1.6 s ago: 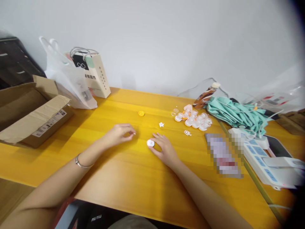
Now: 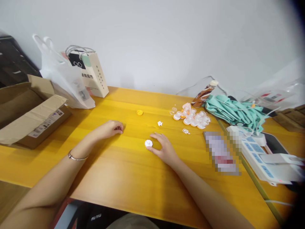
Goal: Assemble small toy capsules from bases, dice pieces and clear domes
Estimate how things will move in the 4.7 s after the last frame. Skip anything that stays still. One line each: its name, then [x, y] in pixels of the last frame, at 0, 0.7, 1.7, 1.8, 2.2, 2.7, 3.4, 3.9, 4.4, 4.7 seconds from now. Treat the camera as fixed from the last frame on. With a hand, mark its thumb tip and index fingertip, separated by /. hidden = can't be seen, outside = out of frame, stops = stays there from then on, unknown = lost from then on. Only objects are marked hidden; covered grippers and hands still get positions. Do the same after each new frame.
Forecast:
orange round disc: [140, 113] [140, 113] [140, 113] [140, 113] [140, 113] [140, 113] [140, 113] [140, 113] [142, 122] [143, 129]
tiny white insert: [122, 132] hidden [150, 142] [150, 142] [150, 142] hidden hidden hidden hidden hidden
left hand: [123, 131]/[122, 132] [147, 149]/[147, 147] [147, 148]/[151, 146] [147, 148]/[151, 146] [146, 147]/[151, 145] [146, 146]/[151, 142] [147, 143]/[151, 143] [145, 134]/[146, 129] [142, 116]/[143, 113] [141, 128]/[146, 123]
right hand: [149, 147]/[150, 137] [152, 150]/[147, 149] [155, 146]/[150, 146] [155, 146]/[150, 146] [154, 146]/[150, 146] [150, 148]/[149, 140] [149, 148]/[148, 139] [150, 145]/[151, 138] [154, 148]/[155, 137] [152, 149]/[152, 138]

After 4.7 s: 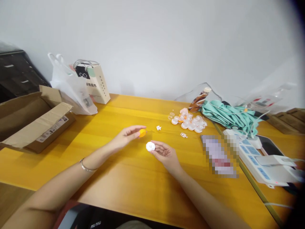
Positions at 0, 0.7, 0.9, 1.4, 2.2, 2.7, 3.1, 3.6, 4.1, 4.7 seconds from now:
white round capsule base: [151, 146] [148, 149] [149, 150] [149, 151] [148, 153] [148, 155] hidden hidden hidden hidden
orange round disc: [142, 132] [144, 147] [144, 147] [145, 150] [145, 152] [145, 153] [144, 150] [143, 148] [145, 151] hidden
white perforated plastic frame: [184, 135] [184, 135] [184, 135] [184, 135] [184, 135] [184, 135] [184, 135] [183, 135] [169, 141] [148, 150]
left hand: [140, 132]/[145, 127] [142, 148]/[146, 144] [142, 149]/[146, 143] [143, 152]/[149, 146] [143, 155]/[150, 149] [143, 156]/[150, 149] [145, 156]/[150, 148] [144, 153]/[148, 146] [146, 157]/[150, 145] [145, 153]/[149, 148]
right hand: [150, 151]/[151, 141] [148, 153]/[148, 145] [148, 154]/[148, 146] [147, 155]/[147, 147] [146, 157]/[147, 147] [146, 158]/[147, 151] [147, 155]/[147, 147] [175, 133]/[175, 131] [179, 135]/[178, 136] [147, 152]/[149, 150]

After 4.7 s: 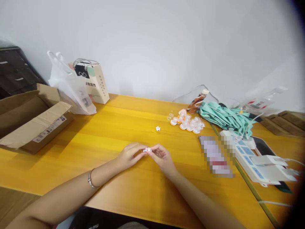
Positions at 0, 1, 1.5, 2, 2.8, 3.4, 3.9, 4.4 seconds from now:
white perforated plastic frame: [148, 150] [143, 144] [143, 144] [143, 143] [143, 145] [144, 147] stops
small white dice piece: [158, 128] [159, 132] [168, 127] [167, 128] [147, 145] [146, 147] stops
left hand: [145, 154]/[149, 148] [142, 147]/[144, 143] [143, 147]/[144, 143] [142, 147]/[144, 143] [142, 149]/[146, 145] [141, 150]/[143, 150] stops
right hand: [148, 152]/[149, 151] [161, 131]/[158, 126] [170, 126]/[167, 127] [169, 127]/[169, 129] [146, 149]/[145, 144] [146, 150]/[146, 145] [147, 150]/[146, 146] [147, 151]/[149, 143]

